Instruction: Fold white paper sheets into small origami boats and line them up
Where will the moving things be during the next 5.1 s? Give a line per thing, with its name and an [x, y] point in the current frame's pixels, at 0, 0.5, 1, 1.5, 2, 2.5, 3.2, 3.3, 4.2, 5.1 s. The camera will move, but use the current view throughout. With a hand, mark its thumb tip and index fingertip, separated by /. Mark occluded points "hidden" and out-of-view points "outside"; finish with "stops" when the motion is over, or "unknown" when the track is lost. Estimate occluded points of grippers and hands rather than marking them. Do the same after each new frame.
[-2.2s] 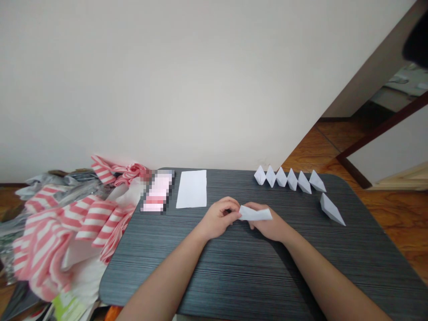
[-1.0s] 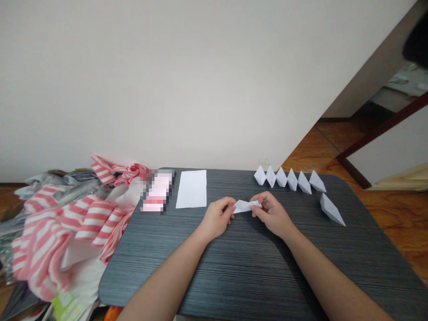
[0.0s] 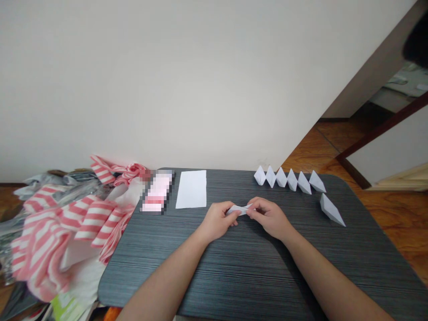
left hand: [240, 212]/[240, 217] [240, 212]/[241, 214] [239, 211]/[242, 214] [238, 208]/[241, 211] [238, 209]/[242, 211] [239, 209]/[243, 212] [242, 213]/[244, 210] [242, 211]/[245, 211] [242, 210]/[244, 211] [238, 209]/[241, 208]
right hand: [249, 212]/[250, 214] [250, 209]/[250, 214] [249, 210]/[247, 210] [251, 211]/[244, 206] [250, 210]/[244, 209] [248, 210]/[245, 213] [249, 208]/[248, 214] [248, 208]/[246, 213] [249, 208]/[246, 213] [247, 209]/[246, 204]

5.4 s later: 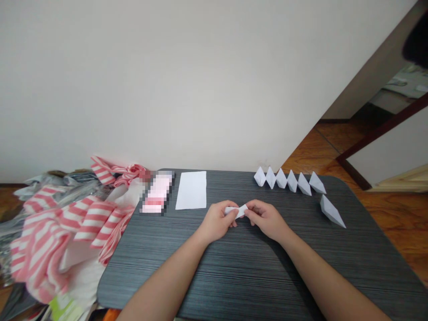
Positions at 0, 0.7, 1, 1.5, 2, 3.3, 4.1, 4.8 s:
left hand: [238, 210]/[240, 211] [239, 211]/[241, 216] [239, 211]/[241, 215] [239, 211]/[241, 215] [239, 210]/[240, 214] [240, 212]/[241, 217] [240, 214]/[242, 219] [239, 211]/[240, 215]
right hand: [246, 211]/[245, 212] [246, 212]/[248, 219] [247, 211]/[250, 220] [247, 214]/[243, 215] [248, 214]/[243, 218] [246, 214]/[247, 223] [245, 215]/[245, 222] [247, 214]/[249, 222]

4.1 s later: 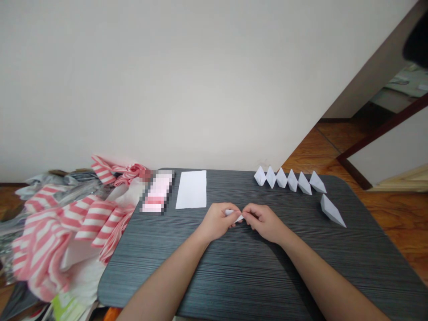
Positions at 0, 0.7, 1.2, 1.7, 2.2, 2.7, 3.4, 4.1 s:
partly folded white paper: [235, 215] [236, 214] [235, 210] [240, 206] [241, 207] [242, 205] [246, 202] [244, 207]
left hand: [240, 213]/[242, 219] [239, 211]/[240, 215] [237, 207]/[238, 212] [238, 206]/[239, 210] [241, 208]/[241, 211] [241, 208]/[241, 211] [240, 205]/[242, 201] [241, 207]/[241, 195]
right hand: [245, 215]/[245, 221] [247, 214]/[249, 222] [250, 210]/[252, 219] [252, 207]/[255, 215] [253, 208]/[256, 217] [253, 207]/[256, 217] [258, 202]/[259, 212] [256, 203]/[258, 212]

